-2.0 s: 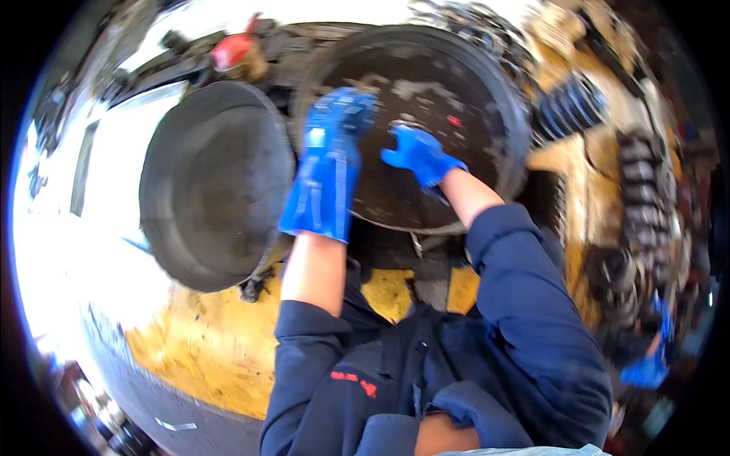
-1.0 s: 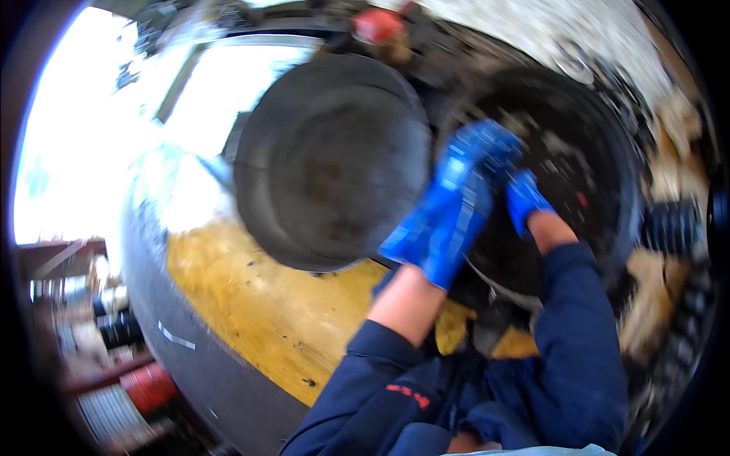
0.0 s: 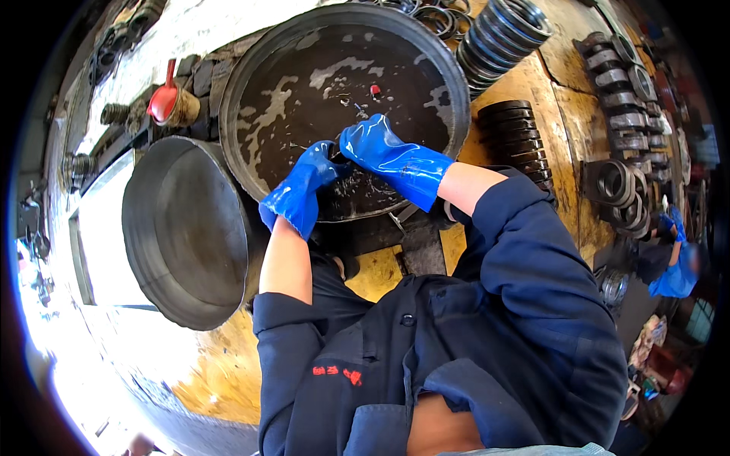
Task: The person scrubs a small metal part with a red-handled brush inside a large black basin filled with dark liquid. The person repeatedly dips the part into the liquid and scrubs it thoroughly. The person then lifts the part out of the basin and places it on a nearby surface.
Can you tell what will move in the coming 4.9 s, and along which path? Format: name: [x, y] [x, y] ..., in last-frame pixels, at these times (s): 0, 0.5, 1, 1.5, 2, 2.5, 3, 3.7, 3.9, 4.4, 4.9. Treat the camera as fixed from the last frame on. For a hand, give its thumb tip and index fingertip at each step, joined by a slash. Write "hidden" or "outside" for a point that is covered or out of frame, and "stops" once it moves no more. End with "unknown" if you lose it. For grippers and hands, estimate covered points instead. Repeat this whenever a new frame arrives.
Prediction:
red-tipped black brush: [375, 91] [380, 95] [385, 99] [375, 108] [334, 150] [334, 104] [357, 113] [358, 97] [326, 115] [362, 108] [346, 140]
curved half-ring metal part: [338, 150] [354, 125] [335, 119] [320, 136] [295, 157] [290, 136] [295, 135] [306, 122] [292, 151] [290, 131] [286, 149]
left hand: [349, 170]/[344, 159] [362, 155]/[346, 147] [344, 137]/[323, 134] [333, 155]/[323, 145] [316, 157]/[311, 151] [313, 158]/[296, 145] [312, 162]/[297, 154] [323, 153]/[311, 142] [310, 156]/[302, 146] [300, 150]/[293, 150] [270, 134]/[285, 136]
right hand: [358, 146]/[359, 144] [393, 115]/[408, 105] [385, 118]/[392, 116] [374, 95]/[374, 107] [328, 160]/[324, 157] [327, 95]/[323, 104] [350, 117]/[356, 122] [345, 100]/[344, 108] [315, 117]/[319, 126] [347, 111]/[347, 119] [335, 147]/[337, 162]

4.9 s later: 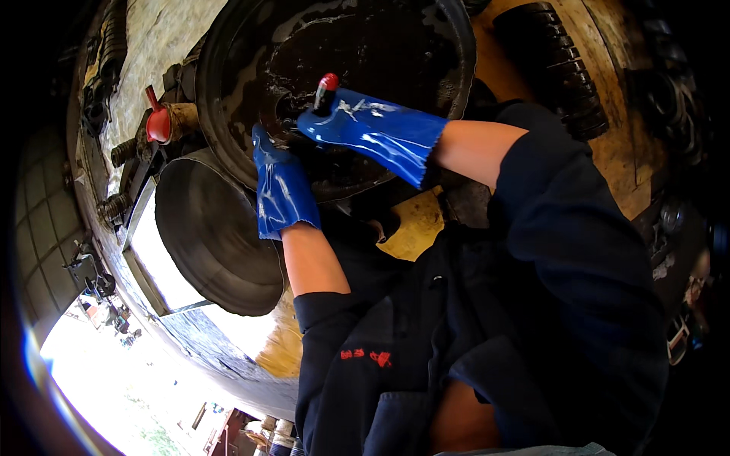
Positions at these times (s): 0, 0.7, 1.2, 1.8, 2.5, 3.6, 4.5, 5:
red-tipped black brush: [319, 108] [305, 104] [334, 96] [345, 104] [306, 50] [308, 111] [323, 83] [320, 120]
curved half-ring metal part: [276, 128] [276, 137] [276, 133] [276, 132] [279, 94] stops
left hand: [251, 122]/[271, 114] [249, 127]/[264, 120] [250, 125]/[270, 122] [254, 125]/[269, 114] [284, 105]/[290, 101] [274, 107]/[278, 104] [276, 106]/[270, 110] [272, 113]/[267, 117]
right hand: [306, 123]/[319, 135] [294, 121]/[306, 139] [324, 107]/[339, 106] [333, 119]/[346, 125] [291, 62]/[304, 71] [316, 115]/[316, 106] [320, 88]/[318, 76] [332, 138]/[333, 122]

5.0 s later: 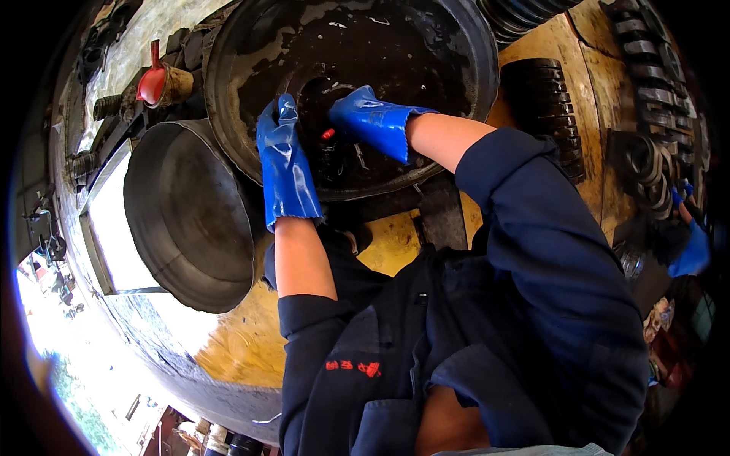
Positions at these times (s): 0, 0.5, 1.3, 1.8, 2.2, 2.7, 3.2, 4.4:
red-tipped black brush: [330, 117] [324, 110] [361, 90] [331, 71] [382, 53] [377, 50] [404, 43] [399, 54]
curved half-ring metal part: [297, 82] [291, 83] [309, 75] [295, 113] [316, 84] [337, 108] [341, 97] [352, 84]
left hand: [288, 96]/[278, 100] [286, 93]/[285, 96] [287, 87]/[304, 84] [259, 102]/[289, 93] [297, 91]/[311, 92] [346, 136]/[339, 106] [343, 139]/[335, 102] [345, 109]/[331, 81]
right hand: [338, 138]/[340, 123] [328, 111]/[306, 103] [346, 121]/[346, 121] [311, 79]/[311, 84] [375, 49]/[372, 62] [355, 57]/[357, 61] [391, 39]/[401, 57] [394, 49]/[397, 60]

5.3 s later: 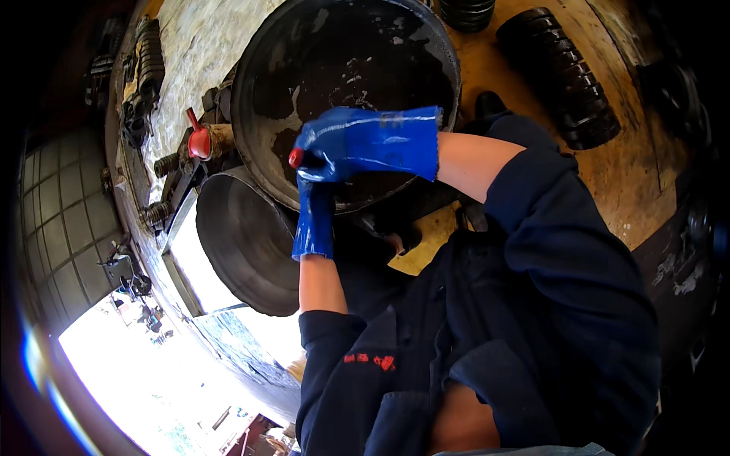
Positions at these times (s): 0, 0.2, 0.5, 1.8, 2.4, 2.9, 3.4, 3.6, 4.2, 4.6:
red-tipped black brush: [303, 160] [332, 95] [327, 81] [371, 84] [345, 88] [335, 144] [336, 138] [350, 131] [310, 121] [359, 88]
curved half-ring metal part: [330, 140] [327, 147] [328, 142] [312, 128] [301, 133] [303, 123] [305, 131] [314, 121] [298, 156] [301, 143]
left hand: [341, 158]/[329, 140] [346, 172]/[338, 155] [351, 173]/[342, 155] [329, 164]/[318, 147] [317, 151]/[314, 142] [302, 140]/[307, 139] [299, 144]/[304, 141] [300, 133]/[313, 130] [281, 155]/[301, 147] [279, 155]/[304, 143]
right hand: [302, 167]/[303, 157] [321, 108]/[336, 110] [316, 97]/[335, 108] [345, 97]/[351, 102] [334, 93]/[342, 108] [323, 145]/[321, 138] [339, 159]/[347, 159] [342, 139]/[343, 140] [299, 122]/[305, 131] [346, 92]/[353, 99]

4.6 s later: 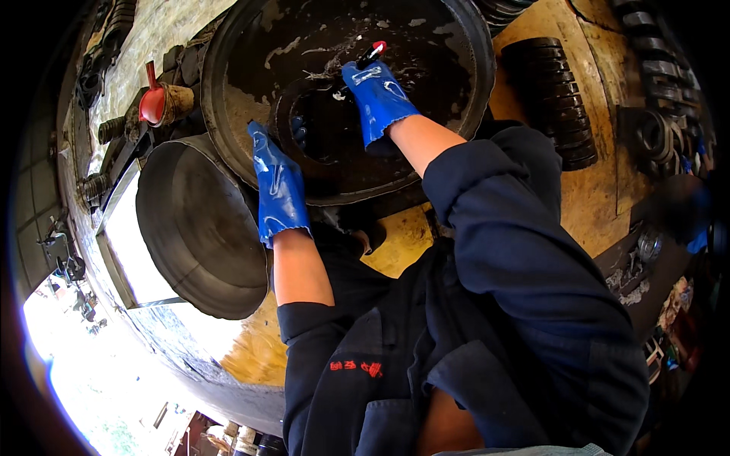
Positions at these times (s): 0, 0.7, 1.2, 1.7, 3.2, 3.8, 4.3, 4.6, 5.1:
red-tipped black brush: [362, 64] [327, 88] [351, 69] [393, 70] [317, 104] [349, 56] [378, 64] [336, 59] [373, 55]
curved half-ring metal part: [283, 112] [317, 131] [303, 134] [333, 115] [306, 149] [319, 122] [324, 110] [310, 133] [322, 121]
left hand: [255, 122]/[284, 114] [337, 129]/[330, 106] [330, 147]/[319, 125] [331, 137]/[310, 112] [333, 151]/[321, 134] [333, 157]/[327, 142] [331, 157]/[325, 145] [332, 152]/[325, 137] [334, 161]/[324, 142]
right hand: [347, 65]/[349, 74] [318, 107]/[338, 98] [340, 68]/[352, 83] [380, 79]/[376, 86] [317, 109]/[326, 108] [342, 71]/[353, 83] [369, 75]/[380, 77] [324, 66]/[339, 84] [365, 57]/[372, 64]

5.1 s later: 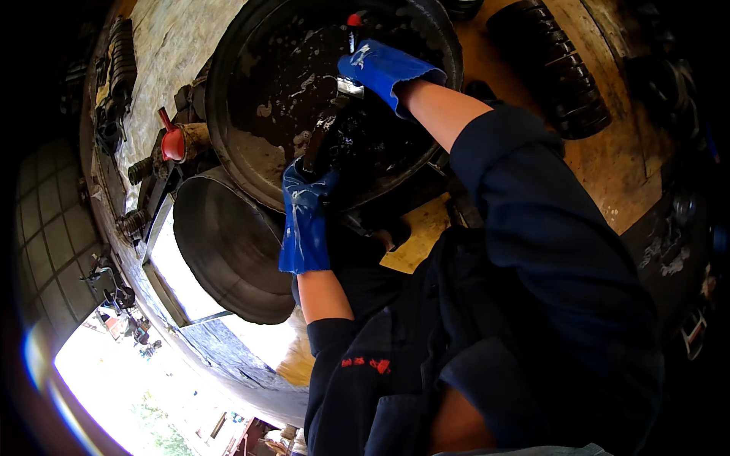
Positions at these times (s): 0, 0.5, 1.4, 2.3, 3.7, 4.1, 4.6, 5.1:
red-tipped black brush: [351, 64] [362, 69] [285, 117] [325, 128] [305, 83] [327, 75] [348, 85] [300, 97]
curved half-ring metal part: [321, 136] [303, 115] [274, 155] [282, 121] [276, 134] [273, 139] [280, 130] [276, 137]
left hand: [338, 169]/[327, 154] [313, 133]/[294, 120] [272, 156]/[272, 149] [268, 134]/[277, 124] [260, 143]/[278, 125] [274, 147]/[270, 134] [259, 142]/[281, 119] [268, 152]/[276, 128]
right hand: [344, 69]/[355, 73] [352, 80]/[358, 84] [274, 121]/[279, 128] [315, 142]/[307, 129] [293, 88]/[297, 95] [323, 77]/[326, 84] [335, 97]/[338, 103] [284, 102]/[285, 107]

